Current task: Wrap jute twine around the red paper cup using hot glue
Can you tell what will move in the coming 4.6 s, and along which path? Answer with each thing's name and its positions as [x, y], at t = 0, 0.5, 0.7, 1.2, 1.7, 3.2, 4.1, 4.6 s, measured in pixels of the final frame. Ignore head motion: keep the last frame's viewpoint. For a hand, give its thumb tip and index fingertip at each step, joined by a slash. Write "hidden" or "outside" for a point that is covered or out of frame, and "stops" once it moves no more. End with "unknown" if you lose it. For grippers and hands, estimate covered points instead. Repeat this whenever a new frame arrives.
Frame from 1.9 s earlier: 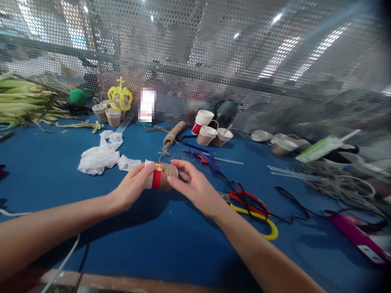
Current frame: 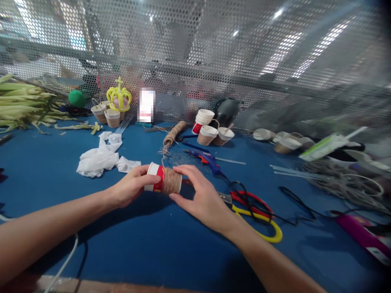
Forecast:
red paper cup wrapped in twine: [164, 180] [157, 187] [158, 188] [164, 197] [167, 249] [161, 188] stops
blue hot glue gun: [206, 159] [206, 159] [206, 159] [206, 159] hidden [217, 163] [199, 199] [198, 200]
left hand: [162, 177]/[165, 176] [161, 174]/[161, 182] [160, 173]/[161, 181] [168, 183]/[168, 192] [171, 257]/[159, 272] [164, 175]/[164, 184] [163, 174]/[165, 181] [163, 173]/[168, 181]
right hand: [173, 194]/[171, 170] [169, 200]/[163, 178] [168, 201]/[163, 178] [161, 160]/[160, 166] unknown

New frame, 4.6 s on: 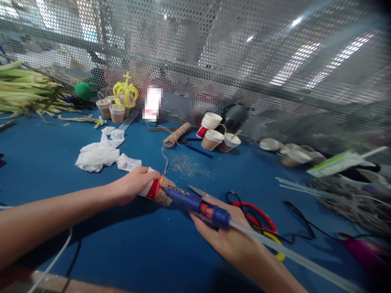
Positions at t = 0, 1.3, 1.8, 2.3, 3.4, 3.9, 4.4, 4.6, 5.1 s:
blue hot glue gun: [199, 207] [203, 204] [205, 204] [208, 204] [205, 208] [206, 210] [204, 214] [209, 208] [210, 202]
left hand: [164, 175]/[168, 184] [162, 176]/[163, 186] [164, 180]/[168, 190] [164, 182]/[168, 193] [165, 180]/[166, 193] [165, 181]/[169, 193] [165, 180]/[170, 192] [165, 182]/[169, 193] [162, 184]/[165, 194]
right hand: [194, 212]/[195, 217] [197, 211]/[198, 217] [199, 208]/[193, 207] [201, 207]/[195, 209] [204, 215]/[199, 220] [203, 215]/[200, 223] [205, 218]/[201, 227] [206, 211]/[199, 218] [204, 214]/[198, 217]

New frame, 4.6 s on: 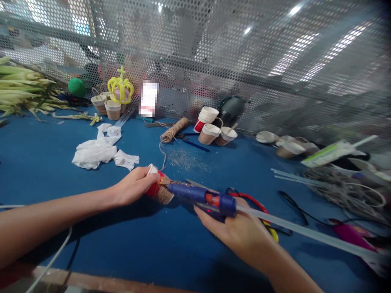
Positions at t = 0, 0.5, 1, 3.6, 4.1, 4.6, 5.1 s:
blue hot glue gun: [205, 199] [206, 193] [204, 189] hidden [206, 191] [204, 187] [223, 154]
left hand: [162, 176]/[167, 187] [160, 178]/[163, 188] [160, 177]/[155, 189] [163, 176]/[169, 187] [159, 179]/[159, 191] [159, 180]/[157, 194] [162, 178]/[163, 191]
right hand: [202, 202]/[196, 209] [201, 205]/[196, 209] [200, 194]/[199, 203] unknown

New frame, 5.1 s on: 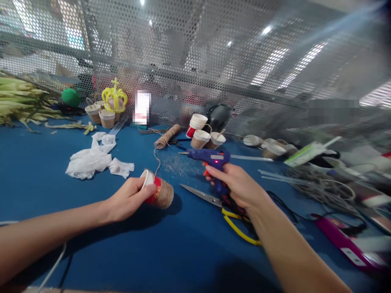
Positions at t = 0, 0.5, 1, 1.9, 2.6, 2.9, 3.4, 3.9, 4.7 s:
red paper cup wrapped in twine: [158, 190] [159, 193] [166, 215] [161, 211] [166, 214] [167, 213] [167, 212] [166, 208] [155, 180]
blue hot glue gun: [211, 159] [197, 161] [203, 166] stops
left hand: [156, 184]/[158, 197] [156, 190]/[149, 205] [163, 224]/[159, 238] [165, 187]/[162, 204] [165, 195]/[166, 216] [162, 197]/[157, 217] [161, 199]/[150, 220] [159, 198]/[148, 219] [148, 171]/[157, 171]
right hand: [204, 166]/[205, 173] [193, 160]/[196, 169] [163, 179]/[156, 182] [183, 164]/[183, 171] [175, 168]/[175, 178] [171, 171]/[172, 180] [169, 175]/[170, 183] [169, 176]/[170, 185] [161, 188]/[165, 167]

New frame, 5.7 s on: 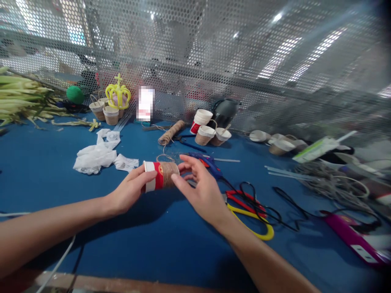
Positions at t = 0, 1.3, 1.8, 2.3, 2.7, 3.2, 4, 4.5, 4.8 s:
red paper cup wrapped in twine: [161, 175] [157, 187] [158, 186] stops
blue hot glue gun: [208, 161] [208, 161] [204, 160] [228, 149] [204, 185] [199, 191] [199, 193] [200, 193] [202, 193]
left hand: [158, 171]/[168, 166] [158, 174]/[159, 182] [158, 176]/[159, 188] [157, 174]/[159, 183] [158, 171]/[160, 182] [160, 172]/[167, 180] [160, 173]/[167, 181] [161, 174]/[166, 183] [160, 176]/[165, 184]
right hand: [175, 175]/[179, 158] [196, 161]/[195, 158] [205, 164]/[207, 161] [214, 160]/[212, 160] [194, 196]/[197, 200] [193, 199]/[188, 198] [193, 199]/[188, 197] [193, 202]/[188, 200] [193, 202]/[191, 204]

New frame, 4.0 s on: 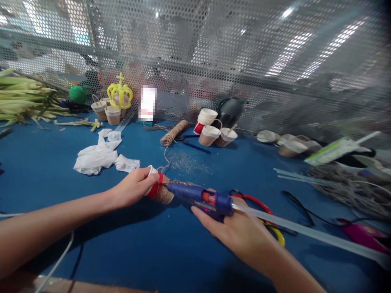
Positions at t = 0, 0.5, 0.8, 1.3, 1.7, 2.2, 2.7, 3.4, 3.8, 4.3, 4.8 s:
blue hot glue gun: [202, 198] [204, 198] [205, 198] [205, 199] [206, 195] [206, 198] [207, 199] [207, 200] [207, 191] [208, 191] [209, 195]
left hand: [161, 175]/[169, 184] [162, 177]/[168, 186] [161, 179]/[166, 187] [160, 179]/[165, 189] [158, 179]/[162, 189] [158, 179]/[162, 191] [160, 180]/[167, 191] [159, 179]/[167, 190] [159, 182]/[164, 197] stops
right hand: [196, 205]/[191, 202] [196, 208]/[191, 205] [196, 208]/[194, 209] [197, 208]/[198, 216] stops

